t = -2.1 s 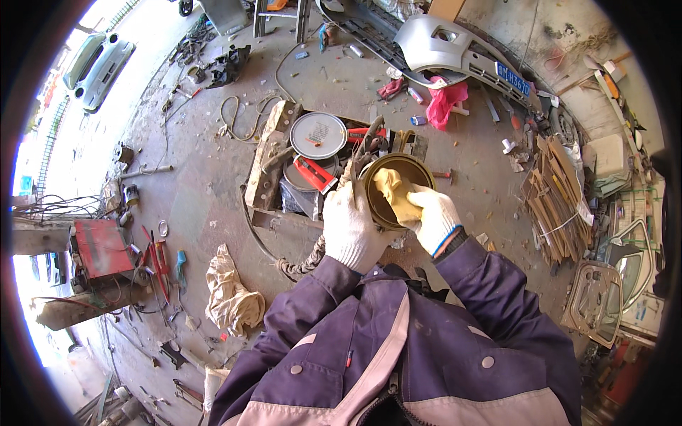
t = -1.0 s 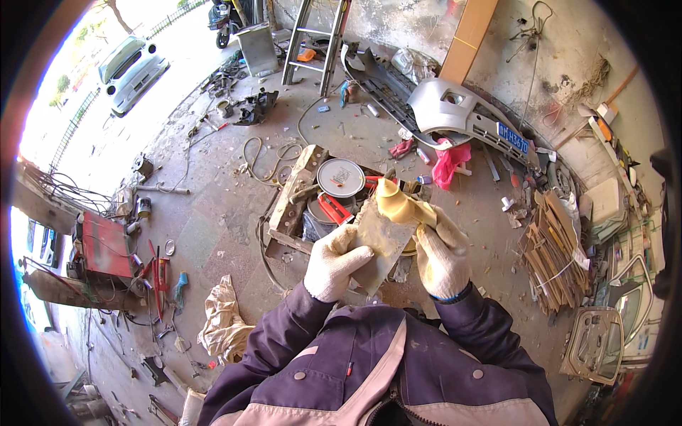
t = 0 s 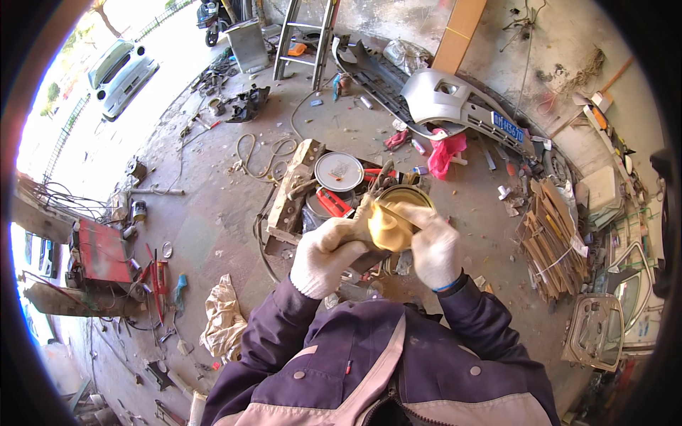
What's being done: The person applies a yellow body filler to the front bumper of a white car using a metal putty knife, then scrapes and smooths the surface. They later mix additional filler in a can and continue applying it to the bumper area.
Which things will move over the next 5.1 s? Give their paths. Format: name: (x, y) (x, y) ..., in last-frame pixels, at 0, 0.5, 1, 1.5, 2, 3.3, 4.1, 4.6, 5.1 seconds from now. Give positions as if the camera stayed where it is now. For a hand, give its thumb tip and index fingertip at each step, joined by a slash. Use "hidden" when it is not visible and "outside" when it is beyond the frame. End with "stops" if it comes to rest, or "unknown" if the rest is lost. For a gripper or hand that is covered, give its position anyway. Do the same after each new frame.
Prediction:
long metal putty blade: (371, 236) (371, 237) (386, 257) (359, 240) (362, 247) (358, 248) (356, 247) (380, 256) (357, 266)
yellow-stained putty spreader: (400, 217) (409, 208) (430, 220) (436, 226) (423, 237) hidden (414, 215) (396, 224) (394, 243)
left hand: (356, 248)/(360, 231) (360, 243)/(360, 230) (372, 254)/(376, 239) (348, 238)/(361, 214) (352, 243)/(362, 221) (350, 248)/(354, 238) (350, 249)/(353, 239) (368, 256)/(372, 240) (341, 265)/(347, 248)
right hand: (415, 225)/(408, 208) (424, 230)/(419, 210) (439, 218)/(418, 195) (437, 226)/(407, 208) (429, 237)/(399, 220) (397, 216)/(395, 213) (427, 206)/(421, 198) (429, 240)/(423, 226) (427, 262)/(416, 254)

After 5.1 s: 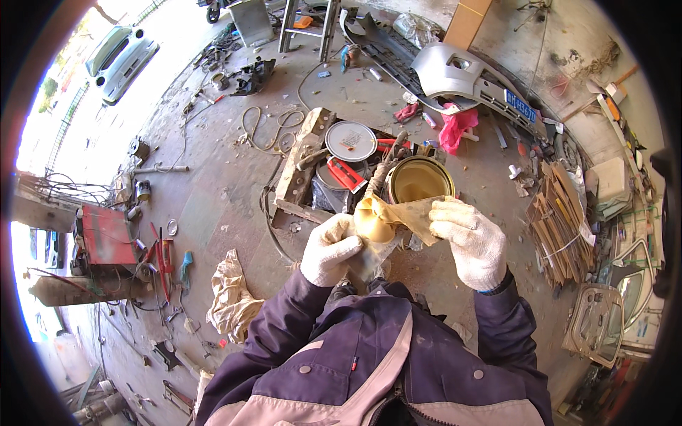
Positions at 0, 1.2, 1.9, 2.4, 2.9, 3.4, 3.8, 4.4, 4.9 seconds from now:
long metal putty blade: (372, 241) (347, 277) (248, 260) (239, 243) (272, 241) (280, 243) (289, 245) stops
yellow-stained putty spreader: (413, 217) (335, 247) (259, 239) (215, 233) (243, 226) (253, 228) (263, 229) stops
red hardener tube: (345, 175) (345, 175) (350, 164) (319, 195) (308, 225) (318, 232) (319, 238) (325, 236) (329, 241)
left hand: (356, 239)/(362, 221) (334, 282)/(332, 255) (241, 264)/(243, 251) (231, 247)/(234, 239) (262, 240)/(265, 231) (272, 244)/(275, 236) (281, 245)/(284, 237) (283, 245)/(286, 238) (286, 246)/(290, 240)
right hand: (449, 239)/(437, 229) (362, 255)/(351, 242) (352, 175)/(358, 164) (319, 191)/(312, 174) (302, 239)/(303, 208) (317, 240)/(311, 229) (313, 243)/(310, 236) (316, 245)/(315, 239) (320, 225)/(314, 238)

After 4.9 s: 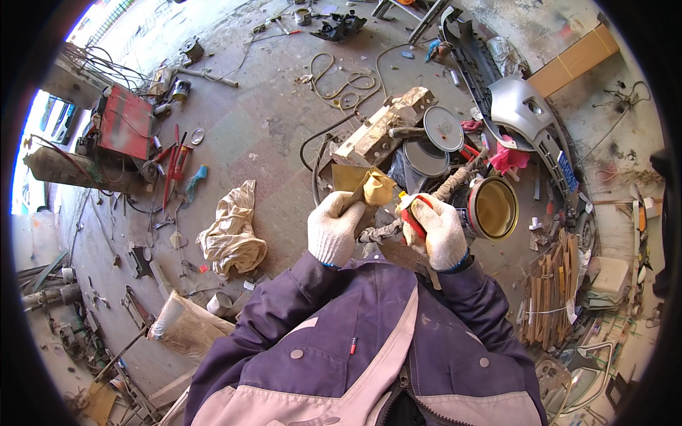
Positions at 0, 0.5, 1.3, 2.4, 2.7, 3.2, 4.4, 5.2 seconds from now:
long metal putty blade: (367, 206) (373, 209) (358, 204) (336, 205) (339, 201) (371, 199) (401, 222) (329, 231)
yellow-stained putty spreader: (347, 178) (356, 180) (334, 177) (315, 178) (317, 172) (357, 166) (391, 180) (405, 202)
red hardener tube: (412, 218) (408, 219) (428, 215) (422, 163) stops
round white can lid: (443, 129) (443, 129) (443, 129) (438, 129) (436, 121) (497, 212) stops
left hand: (360, 204)/(364, 199) (367, 208)/(369, 203) (350, 201)/(353, 193) (328, 204)/(332, 197) (327, 199)/(332, 191) (362, 193)/(368, 188) (392, 216)/(396, 204) (315, 236)/(324, 220)
right hand: (415, 199)/(400, 209) (414, 198)/(398, 207) (438, 191)/(416, 197) (441, 145)/(432, 148) (441, 145)/(434, 147) (507, 238)/(500, 238) (458, 218)/(445, 203) (423, 205)/(416, 191)

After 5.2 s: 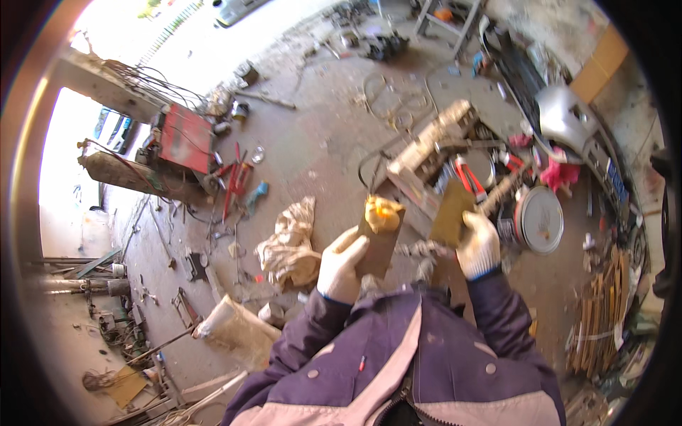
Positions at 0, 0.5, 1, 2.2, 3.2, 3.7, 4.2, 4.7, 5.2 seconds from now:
long metal putty blade: (376, 240) (273, 241) (217, 224) (202, 155) (219, 149) (200, 148) (194, 139) (189, 150) (204, 153)
yellow-stained putty spreader: (451, 214) (358, 220) (306, 184) (207, 160) (206, 109) (202, 110) (203, 114) (207, 113) (207, 124)
left hand: (363, 243)/(373, 229) (269, 259)/(269, 232) (204, 238)/(209, 219) (194, 166)/(199, 159) (202, 165)/(209, 153) (195, 157)/(195, 149) (185, 156)/(188, 143) (185, 164)/(181, 156) (201, 163)/(196, 157)
right hand: (467, 217)/(461, 204) (369, 214)/(365, 203) (314, 174)/(308, 166) (225, 159)/(209, 154) (217, 113)/(208, 99) (217, 120)/(199, 111) (211, 121)/(202, 113) (218, 114)/(207, 106) (220, 127)/(206, 118)

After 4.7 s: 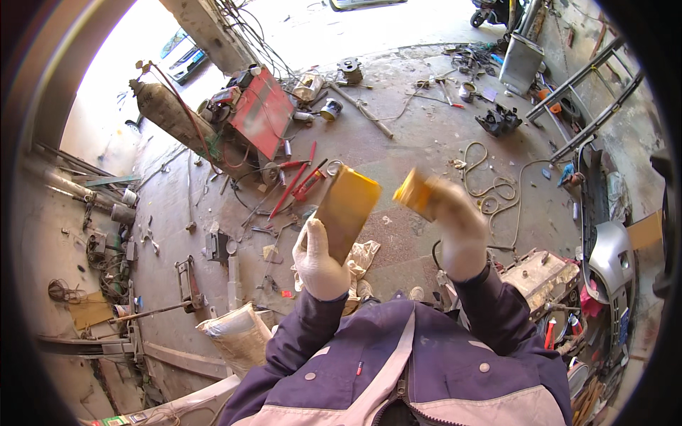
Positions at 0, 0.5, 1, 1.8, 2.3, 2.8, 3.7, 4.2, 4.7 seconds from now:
long metal putty blade: (345, 213) (360, 223) (346, 211) (363, 210) (369, 224) (327, 198) (296, 161) (348, 112) (395, 61)
yellow-stained putty spreader: (416, 195) (400, 203) (400, 213) (372, 238) (414, 181) (351, 177) (344, 137) (385, 78) (420, 51)
left hand: (334, 232)/(326, 211) (352, 235)/(345, 220) (318, 221)/(336, 209) (344, 228)/(351, 209) (362, 240)/(349, 217) (303, 198)/(324, 194) (279, 168)/(285, 161) (341, 118)/(337, 113) (381, 63)/(388, 61)
right hand: (431, 209)/(423, 187) (417, 219)/(407, 197) (413, 222)/(402, 205) (391, 247)/(378, 232) (430, 197)/(419, 174) (360, 206)/(349, 187) (355, 147)/(346, 130) (389, 92)/(379, 76) (424, 62)/(418, 48)

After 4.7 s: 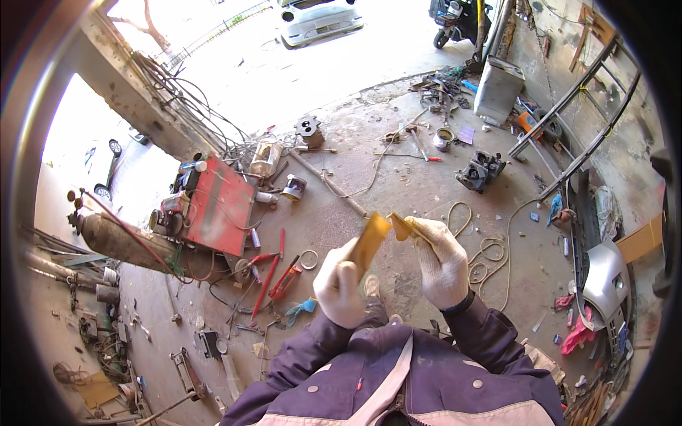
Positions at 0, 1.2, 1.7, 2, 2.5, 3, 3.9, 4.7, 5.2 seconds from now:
long metal putty blade: (365, 247) (321, 117) (349, 77) (356, 62) (341, 74) (339, 86) (340, 72) (343, 76) (353, 64)
yellow-stained putty spreader: (405, 227) (333, 96) (370, 68) (364, 68) (375, 44) (363, 59) (356, 81) (357, 63) (366, 67)
left hand: (345, 261)/(356, 244) (302, 118)/(317, 119) (337, 82)/(340, 79) (349, 66)/(350, 66) (320, 74)/(332, 75) (317, 88)/(330, 86) (326, 73)/(330, 76) (327, 76)/(337, 77) (347, 71)/(346, 69)
right hand: (410, 247)/(402, 228) (342, 115)/(331, 100) (377, 67)/(368, 64) (373, 73)/(365, 64) (383, 49)/(375, 42) (370, 67)/(361, 55) (371, 81)/(358, 73) (367, 76)/(359, 66) (371, 74)/(362, 61)

